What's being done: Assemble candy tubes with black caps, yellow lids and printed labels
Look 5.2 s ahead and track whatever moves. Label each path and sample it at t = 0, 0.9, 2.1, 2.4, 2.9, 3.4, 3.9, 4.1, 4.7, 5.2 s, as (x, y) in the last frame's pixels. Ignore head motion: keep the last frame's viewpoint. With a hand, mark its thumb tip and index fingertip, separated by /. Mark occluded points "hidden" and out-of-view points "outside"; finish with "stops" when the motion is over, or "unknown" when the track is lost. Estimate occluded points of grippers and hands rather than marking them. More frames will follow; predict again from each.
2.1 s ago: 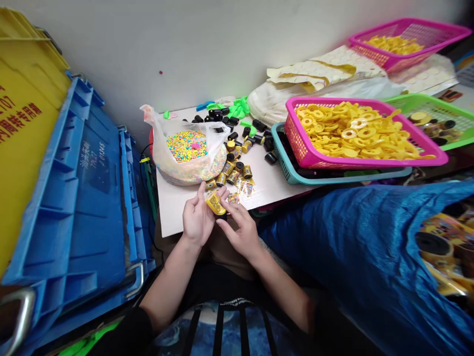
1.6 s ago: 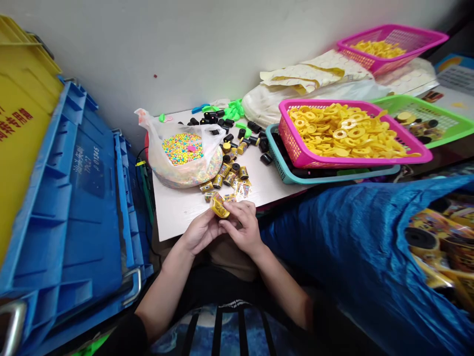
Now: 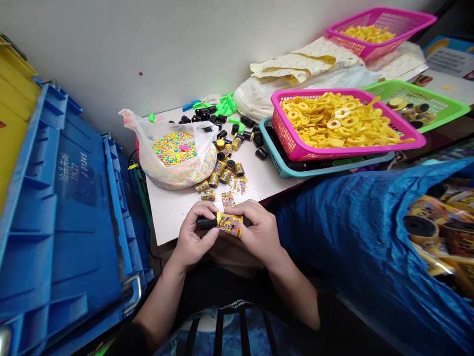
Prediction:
black candy tube with yellow lid: (208, 222) (209, 231) (218, 222) (216, 211) (217, 219) (218, 220) (211, 217) (211, 215) (208, 223) (211, 222)
yellow printed label sleeve: (231, 224) (238, 227) (238, 225) (228, 209) (226, 209) (226, 212) (223, 207) (222, 206) (231, 217) (232, 214)
left hand: (217, 229)/(213, 219) (221, 240)/(220, 225) (230, 236)/(227, 215) (219, 209)/(220, 205) (218, 206)/(224, 203) (223, 210)/(222, 209) (214, 204)/(215, 203) (212, 202)/(214, 202) (226, 227)/(217, 218) (228, 225)/(219, 211)
right hand: (230, 217)/(223, 215) (231, 222)/(228, 216) (232, 223)/(224, 217) (242, 209)/(235, 195) (227, 224)/(225, 206) (227, 216)/(231, 221) (222, 217)/(219, 213) (222, 214)/(217, 210) (231, 233)/(223, 219) (231, 228)/(223, 212)

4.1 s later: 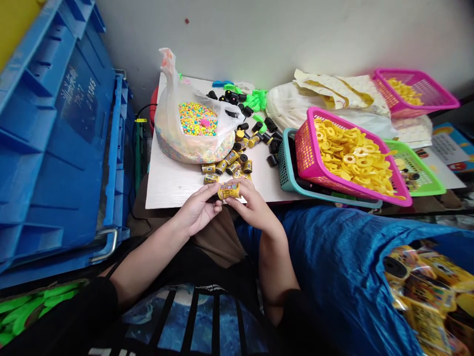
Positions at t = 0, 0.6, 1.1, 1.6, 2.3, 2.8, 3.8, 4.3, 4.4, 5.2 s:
yellow printed label sleeve: (229, 191) (241, 203) (241, 201) (244, 202) (239, 202) (237, 197) (235, 195) stops
left hand: (221, 184)/(221, 185) (232, 210)/(227, 199) (235, 209)/(230, 194) (231, 206)/(230, 196) (231, 200)/(227, 193) (230, 192)/(227, 192) (229, 194)/(223, 189) (226, 192)/(222, 187) (226, 192)/(223, 188) (223, 189)/(223, 188)
right hand: (226, 199)/(221, 193) (237, 218)/(229, 202) (234, 214)/(232, 197) (238, 209)/(234, 203) (233, 213)/(229, 203) (232, 204)/(229, 196) (226, 206)/(226, 197) (226, 202)/(226, 199) (228, 200)/(226, 197) (229, 199)/(226, 195)

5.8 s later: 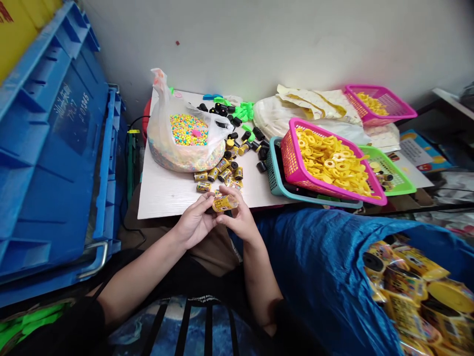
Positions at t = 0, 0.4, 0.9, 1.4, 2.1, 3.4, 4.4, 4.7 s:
black candy tube with yellow lid: (215, 205) (215, 204) (218, 208) (214, 211) (221, 215) (222, 208) (221, 213) (222, 217)
yellow printed label sleeve: (225, 203) (227, 202) (232, 206) (235, 217) (243, 211) (243, 212) (244, 210) (246, 213)
left hand: (217, 198)/(215, 195) (219, 195)/(221, 193) (221, 200)/(226, 193) (222, 214)/(220, 199) (221, 219)/(228, 208) (225, 204)/(223, 194) (221, 211)/(218, 193) (222, 219)/(223, 198)
right hand: (216, 219)/(221, 188) (211, 213)/(214, 198) (220, 220)/(216, 199) (221, 232)/(230, 202) (233, 216)/(229, 212) (231, 230)/(234, 193) (233, 225)/(227, 203) (230, 228)/(224, 212)

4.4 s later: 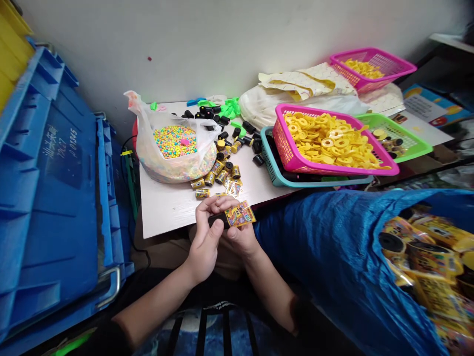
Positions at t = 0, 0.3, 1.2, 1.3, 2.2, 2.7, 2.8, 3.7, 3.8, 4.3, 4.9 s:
black candy tube with yellow lid: (218, 221) (219, 225) (210, 215) (212, 217) (205, 211) (202, 207) (203, 207) (215, 196) (215, 198) (214, 204) (215, 207)
yellow printed label sleeve: (240, 215) (242, 217) (227, 204) (229, 207) (241, 197) (251, 187) (246, 184) (243, 180) (238, 184) stops
yellow printed label sleeve: (221, 197) (221, 197) (221, 197) (221, 197) (221, 197) (221, 197) (221, 197) (221, 197) (225, 196) (224, 197) (208, 189)
left hand: (217, 220)/(213, 201) (219, 228)/(218, 205) (218, 221)/(212, 207) (219, 223)/(215, 206) (209, 210)/(208, 202) (209, 209)/(207, 200) (206, 206)/(210, 202) (225, 207)/(224, 195) (226, 202)/(226, 194) (224, 194)/(218, 197) (206, 190)/(210, 191)
right hand: (230, 232)/(222, 209) (227, 236)/(220, 220) (239, 216)/(243, 201) (242, 217)/(237, 204) (239, 196)/(235, 201) (246, 184)/(244, 187) (242, 184)/(239, 187) (242, 183)/(239, 184) (238, 185)/(237, 186) (233, 197)/(228, 196) (213, 214)/(220, 191)

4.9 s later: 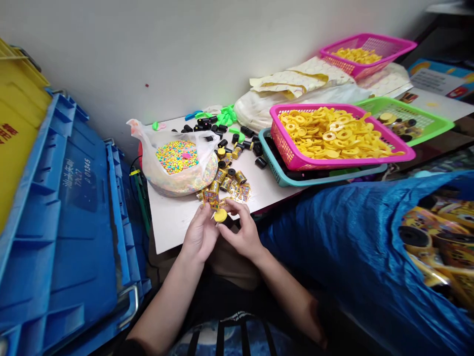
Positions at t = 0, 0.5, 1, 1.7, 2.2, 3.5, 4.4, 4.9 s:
black candy tube with yellow lid: (221, 217) (249, 214) (243, 217) (245, 204) (234, 213) (224, 221) (225, 219) (227, 212)
yellow printed label sleeve: (212, 200) (226, 219) (224, 213) (225, 218) (223, 218) (222, 224) (221, 221) (226, 212)
left hand: (210, 201)/(214, 201) (226, 220)/(214, 200) (227, 221)/(216, 204) (221, 219)/(221, 217) (221, 215)/(222, 211) (223, 217)/(230, 215) (219, 217)/(223, 209) (222, 213)/(222, 201)
right hand: (220, 224)/(224, 200) (238, 208)/(231, 205) (228, 210)/(237, 218) (250, 204)/(247, 192) (236, 220)/(235, 206) (246, 217)/(233, 205) (215, 233)/(216, 219) (223, 220)/(218, 206)

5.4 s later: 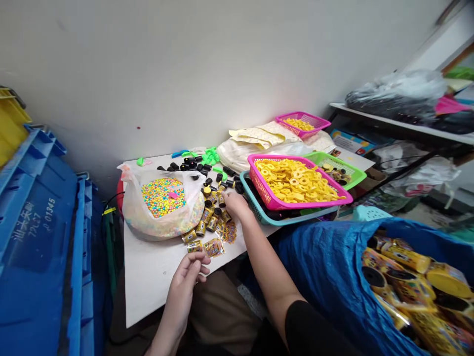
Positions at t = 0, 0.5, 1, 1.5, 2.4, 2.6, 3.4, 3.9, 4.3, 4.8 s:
black candy tube with yellow lid: hidden (220, 181) (253, 231) (264, 248) (243, 237) (245, 240) (229, 257) (225, 268) (227, 279) (227, 266)
yellow printed label sleeve: hidden hidden (229, 229) (224, 232) (207, 251) (214, 255) (215, 265) (220, 269) (224, 278) (224, 266)
left hand: (202, 258)/(205, 256) (210, 264)/(212, 262) (239, 238)/(236, 234) (227, 236)/(219, 233) (206, 248)/(201, 247) (211, 252)/(208, 253) (213, 254)/(211, 256) (234, 278)/(226, 260) (240, 289)/(232, 269) (234, 263)/(227, 255)
right hand: (221, 190)/(224, 197) (218, 182)/(223, 178) (251, 231)/(252, 223) (256, 236)/(253, 241) (243, 231)/(238, 226) (252, 246)/(245, 232) (233, 263)/(226, 248) (236, 260)/(220, 255) (240, 269)/(233, 269) (239, 255)/(225, 244)

